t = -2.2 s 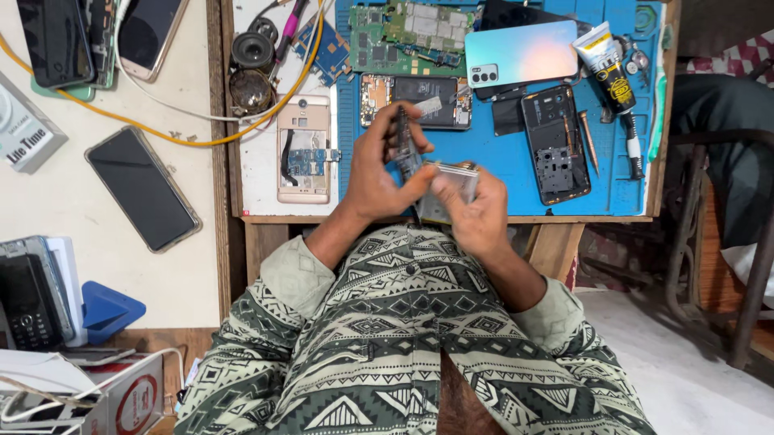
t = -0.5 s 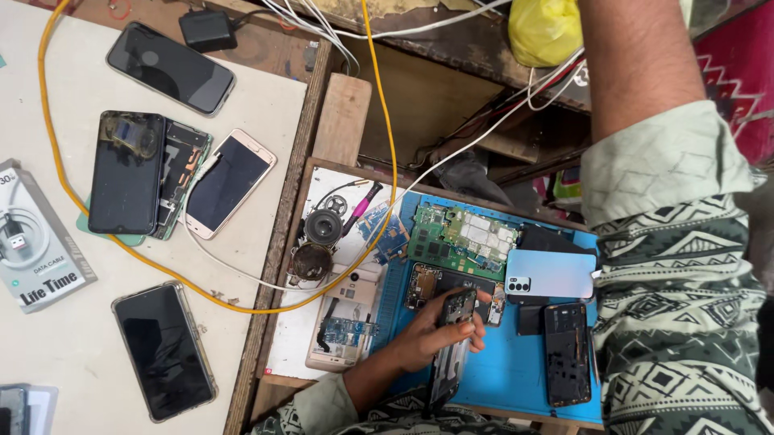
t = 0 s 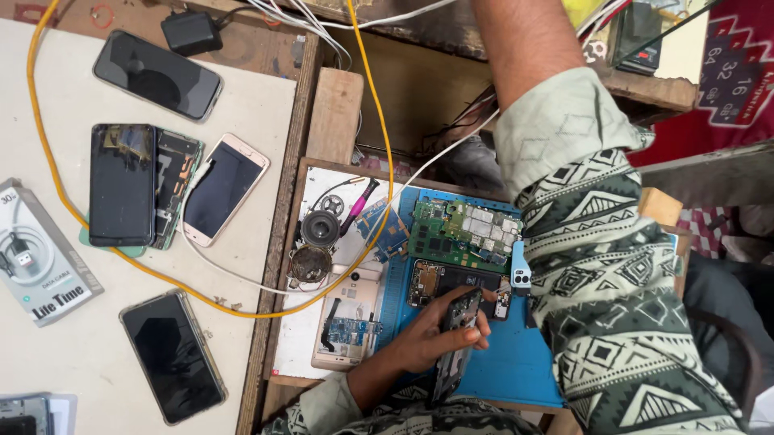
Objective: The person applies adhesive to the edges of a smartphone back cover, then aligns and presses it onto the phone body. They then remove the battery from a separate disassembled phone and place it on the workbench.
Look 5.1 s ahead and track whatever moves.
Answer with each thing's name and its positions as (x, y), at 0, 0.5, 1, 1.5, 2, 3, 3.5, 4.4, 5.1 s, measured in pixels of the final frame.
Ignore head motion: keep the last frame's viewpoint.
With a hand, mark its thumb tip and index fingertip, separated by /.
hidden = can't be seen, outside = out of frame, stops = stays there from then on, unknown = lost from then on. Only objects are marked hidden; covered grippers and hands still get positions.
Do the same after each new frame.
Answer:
disassembled phone with exposed circuitry: (456, 344) (443, 346) (446, 341) (458, 341) (463, 339) (454, 332) (449, 328) (446, 321) (454, 316)
left hand: (474, 331)/(490, 297) (461, 326)/(481, 295) (466, 319)/(484, 292) (479, 319)/(496, 296) (483, 315)/(499, 293) (455, 294)/(486, 282) (414, 271)/(488, 274) (401, 285)/(475, 269) (427, 301)/(478, 265)

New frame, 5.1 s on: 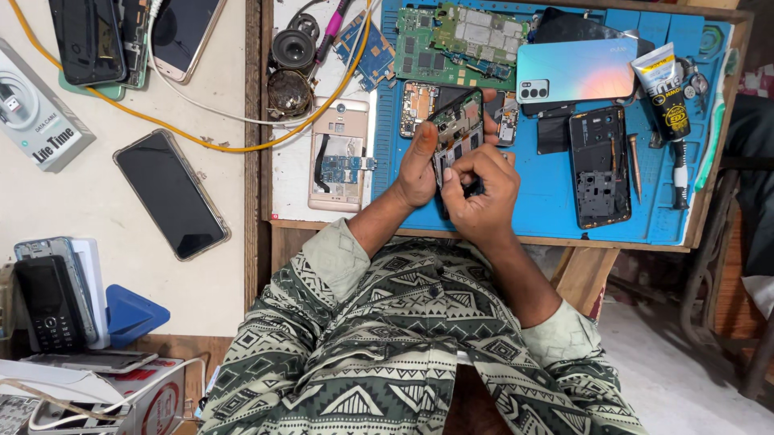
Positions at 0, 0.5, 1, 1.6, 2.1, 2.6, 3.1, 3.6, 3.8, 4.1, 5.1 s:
disassembled phone with exposed circuitry: (457, 150) (459, 153) (461, 149) (465, 148) (463, 163) (466, 166) (458, 165) (453, 162) (448, 157) (453, 156) (464, 155)
left hand: (423, 124)/(483, 95) (430, 134)/(486, 103) (436, 135)/(487, 103) (435, 129)/(490, 101) (417, 110)/(493, 108) (431, 128)/(496, 126) (420, 118)/(491, 119) (413, 109)/(488, 108) (401, 98)/(484, 97) (410, 98)/(486, 99) (431, 102)/(497, 96)
right hand: (446, 171)/(456, 175) (443, 165)/(454, 169) (451, 167)/(460, 175) (451, 168)/(458, 171) (455, 172)/(509, 114) (449, 165)/(510, 98) (442, 185)/(510, 106) (438, 178)/(506, 101) (442, 195)/(499, 130) (465, 213)/(439, 196) (475, 202)/(445, 199)

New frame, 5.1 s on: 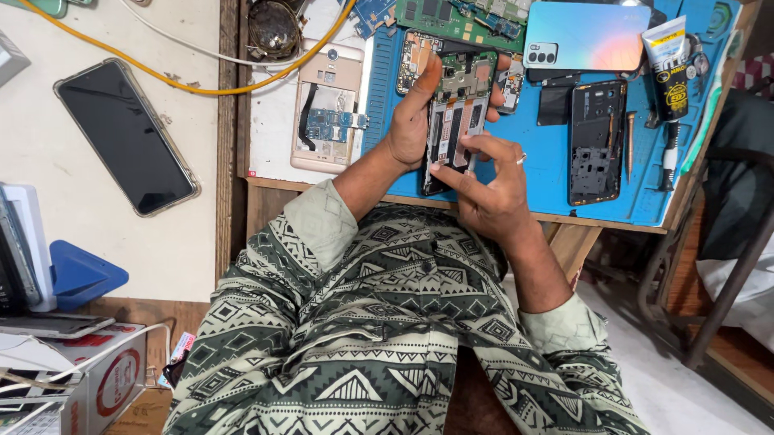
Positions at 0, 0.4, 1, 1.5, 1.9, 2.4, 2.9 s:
left hand: (429, 60)/(497, 60) (435, 60)/(504, 59) (418, 53)/(493, 47) (430, 61)/(491, 56) (442, 70)/(499, 71) (431, 62)/(495, 65) (420, 61)/(492, 65)
right hand: (465, 173)/(435, 168) (457, 182)/(442, 176) (439, 186)/(447, 181) (433, 173)/(442, 171) (437, 172)/(443, 171) (437, 175)/(444, 173) (444, 168)/(482, 120)

